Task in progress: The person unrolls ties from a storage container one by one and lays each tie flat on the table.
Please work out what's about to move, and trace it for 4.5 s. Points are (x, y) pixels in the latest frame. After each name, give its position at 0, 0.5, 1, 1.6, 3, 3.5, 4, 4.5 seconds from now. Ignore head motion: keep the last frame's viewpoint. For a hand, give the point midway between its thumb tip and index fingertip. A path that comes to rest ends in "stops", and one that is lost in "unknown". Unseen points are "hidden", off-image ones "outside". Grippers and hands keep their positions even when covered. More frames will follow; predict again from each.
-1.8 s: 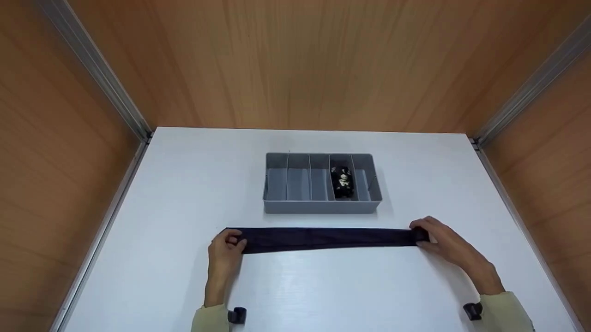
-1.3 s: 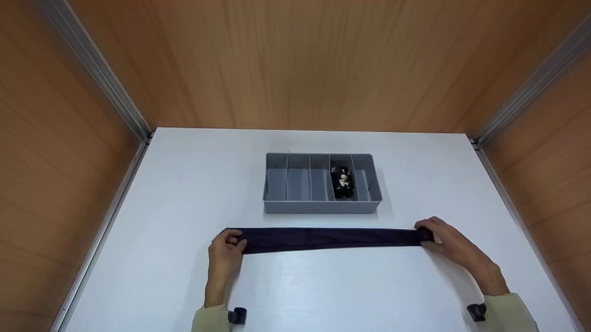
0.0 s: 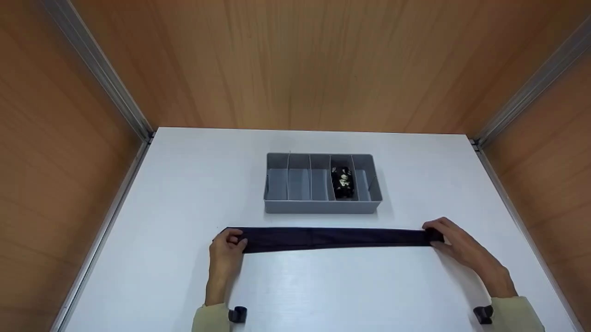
dark navy tie: (334, 238) (337, 238) (340, 238) (344, 238) (351, 238) stops
right hand: (424, 237) (429, 238) (436, 239) (442, 240) (457, 241) (459, 241) (463, 240) (468, 242)

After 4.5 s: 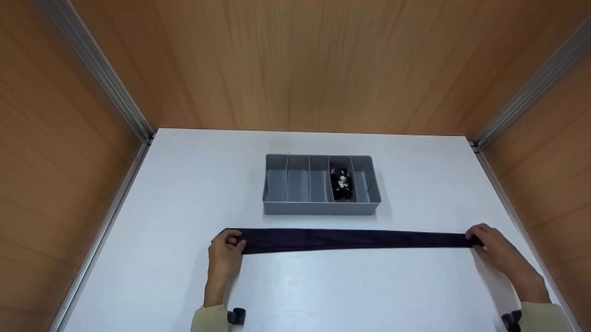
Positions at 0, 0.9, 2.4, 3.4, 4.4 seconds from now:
right hand: (467, 244) (475, 243) (487, 240) (489, 242) (486, 235)

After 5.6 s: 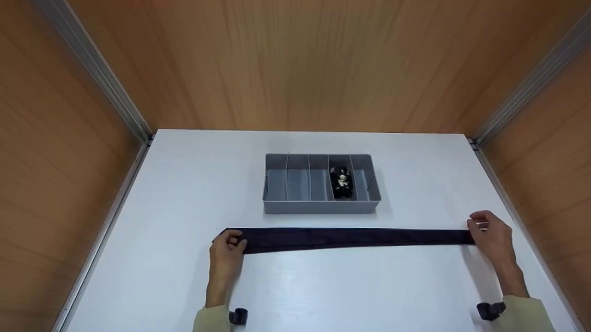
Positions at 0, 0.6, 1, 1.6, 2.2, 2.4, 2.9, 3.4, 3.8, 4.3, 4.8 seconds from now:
right hand: (466, 218) (453, 212) (447, 209) (434, 205) (423, 202) (419, 201) (409, 200) (400, 197) (391, 193) (380, 187) (369, 182)

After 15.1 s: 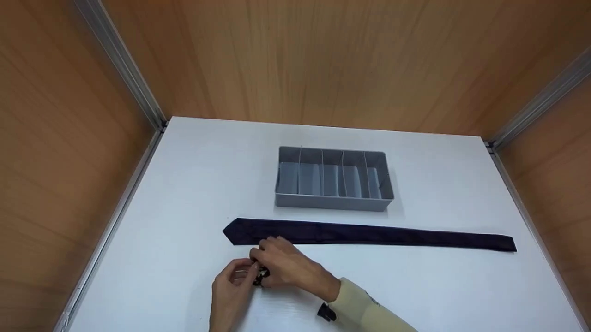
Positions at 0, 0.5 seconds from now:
black floral tie: (261, 274) (249, 273)
left hand: (252, 262) (239, 262)
right hand: (255, 271) (242, 269)

